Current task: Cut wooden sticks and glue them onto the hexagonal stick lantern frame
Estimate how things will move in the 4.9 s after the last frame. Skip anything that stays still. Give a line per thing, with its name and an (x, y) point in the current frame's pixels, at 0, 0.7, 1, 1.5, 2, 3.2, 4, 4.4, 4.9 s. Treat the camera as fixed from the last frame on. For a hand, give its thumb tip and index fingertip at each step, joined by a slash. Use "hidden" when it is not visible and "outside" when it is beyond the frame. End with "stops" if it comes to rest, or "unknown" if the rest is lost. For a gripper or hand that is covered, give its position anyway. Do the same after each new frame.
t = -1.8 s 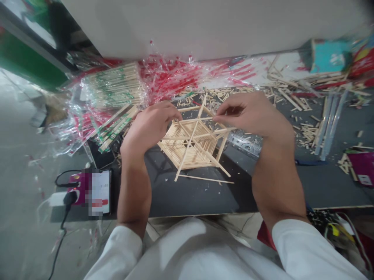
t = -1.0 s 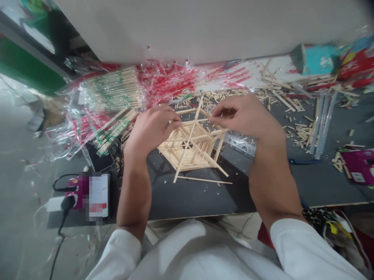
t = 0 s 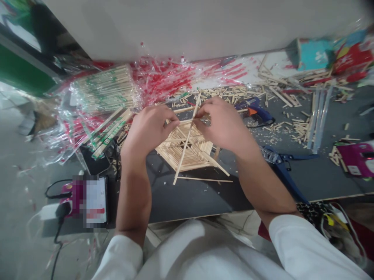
long wooden stick: (205, 117) (205, 118) (205, 117) (206, 117) (210, 117) (225, 189) (217, 183) stops
left hand: (176, 121)/(177, 126) (177, 122)/(177, 127) (184, 121)/(187, 127) (188, 119)/(188, 130) (187, 120)/(188, 130) (191, 199)/(203, 191) (189, 188)/(199, 180) stops
right hand: (196, 120)/(194, 122) (195, 120)/(193, 123) (196, 120)/(193, 123) (195, 120)/(193, 122) (197, 119)/(194, 123) (205, 195)/(201, 195) (201, 190)/(199, 190) stops

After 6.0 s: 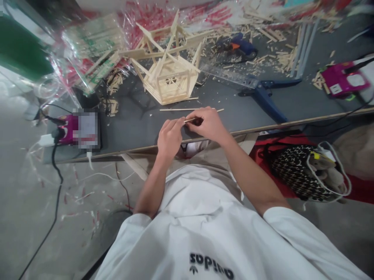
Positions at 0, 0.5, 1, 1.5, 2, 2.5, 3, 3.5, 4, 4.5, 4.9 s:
long wooden stick: (202, 117) (210, 114) (212, 108) (207, 104) (205, 97) (207, 99) (211, 105) (210, 104) (209, 106) stops
blue-handled cutting pliers: (263, 93) (263, 93) (268, 92) (275, 95) (263, 122) (197, 130) (196, 133) (195, 132) (193, 134) stops
left hand: (178, 124)/(185, 119) (182, 124)/(187, 122) (182, 124)/(186, 122) (178, 124)/(184, 121) (178, 123)/(182, 120) (172, 126)/(179, 122) (178, 127)/(183, 125) (177, 127)/(184, 125) (175, 129)/(183, 127) stops
right hand: (186, 124)/(184, 123) (258, 104)/(270, 87) (261, 106)/(286, 76) (281, 103)/(297, 96) (258, 137)/(271, 134) (196, 145)/(198, 143) (194, 148)/(193, 143) (193, 149)/(193, 142) (190, 152)/(193, 138) (196, 150)/(196, 133) (198, 151)/(194, 134)

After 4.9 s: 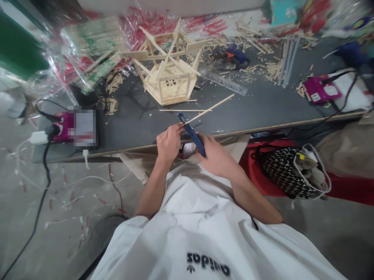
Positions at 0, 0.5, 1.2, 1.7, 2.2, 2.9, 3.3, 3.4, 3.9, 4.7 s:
long wooden stick: (208, 110) (209, 110) (208, 109) (208, 114) (195, 100) stops
short wooden stick piece: hidden hidden hidden hidden (175, 126) (165, 123) (166, 118) (162, 105) outside (131, 17)
blue-handled cutting pliers: (192, 135) (192, 135) (194, 132) (202, 135) (191, 128) (233, 114) (236, 111) (229, 115) stops
blue hot glue gun: (236, 56) (236, 56) (236, 56) (236, 56) (236, 56) (236, 56) (236, 56) (236, 56) (236, 56) (213, 31)
left hand: (178, 128)/(182, 128) (175, 129)/(182, 128) (178, 125)/(183, 125) (183, 129)/(187, 131) (171, 129)/(174, 130) (159, 126)/(165, 125) (161, 119)/(165, 119) (157, 105)/(162, 107) (129, 2)/(136, 17) (129, 18)/(133, 23)
right hand: (196, 151)/(192, 134) (196, 152)/(193, 133) (196, 146)/(197, 147) (199, 144)/(212, 153) (191, 138)/(210, 145) (236, 119)/(246, 104) (243, 112)/(245, 101) (255, 100)/(251, 98) (242, 57)/(240, 58) unknown

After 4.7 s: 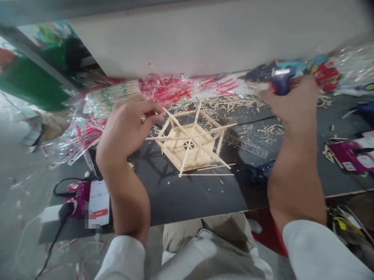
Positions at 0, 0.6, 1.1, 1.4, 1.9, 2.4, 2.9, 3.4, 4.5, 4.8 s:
short wooden stick piece: (162, 114) (164, 113) (171, 115) (171, 114) (171, 114) stops
blue hot glue gun: (233, 104) (214, 93) (207, 96) (207, 97) (208, 98) (207, 98) (245, 82) (228, 92) (226, 98) (241, 87)
left hand: (160, 116)/(163, 117) (165, 115)/(164, 118) (169, 117)/(169, 120) (170, 115)/(170, 121) stops

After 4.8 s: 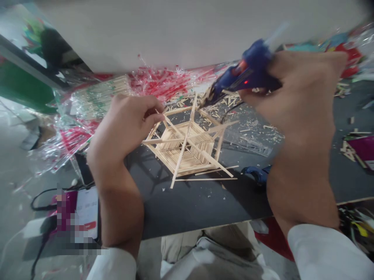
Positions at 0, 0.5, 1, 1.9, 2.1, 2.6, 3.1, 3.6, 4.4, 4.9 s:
short wooden stick piece: (163, 113) (175, 114) (186, 119) (187, 122) (186, 121) (187, 119) (173, 113) (175, 113) stops
blue hot glue gun: (244, 75) (255, 108) (262, 116) stops
left hand: (159, 115)/(162, 119) (169, 117)/(171, 122) (180, 121)/(182, 124) (182, 121)/(183, 126) (182, 120)/(182, 125) (184, 119)/(181, 123) (166, 113)/(167, 116) (167, 115)/(170, 122) (170, 116)/(171, 122) (171, 115)/(171, 122)
right hand: (238, 92)/(236, 80) (248, 107)/(259, 104) (191, 117)/(185, 121) (202, 104)/(187, 111) (201, 107)/(186, 113) (205, 107)/(189, 114) (185, 115)/(177, 121) (182, 118)/(175, 125) (182, 119)/(176, 125) (183, 119)/(178, 125)

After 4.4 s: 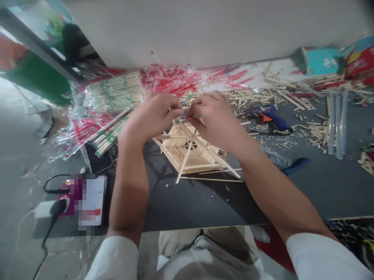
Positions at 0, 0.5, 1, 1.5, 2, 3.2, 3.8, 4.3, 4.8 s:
short wooden stick piece: (186, 109) (186, 109) (187, 110) (187, 110) (195, 119) (185, 110) (186, 109) (190, 120) (190, 120)
left hand: (180, 112)/(180, 119) (180, 111)/(180, 119) (182, 113)/(180, 120) (182, 115)/(180, 121) (192, 118)/(191, 120) (178, 109)/(178, 112) (181, 111)/(180, 114) (182, 115)/(185, 115) (178, 108)/(178, 111)
right hand: (191, 117)/(184, 122) (193, 117)/(186, 122) (193, 116)/(187, 122) (193, 116)/(186, 121) (216, 99)/(203, 104) (192, 116)/(188, 121) (191, 116)/(186, 119) (203, 103)/(193, 108) (228, 101)/(227, 104)

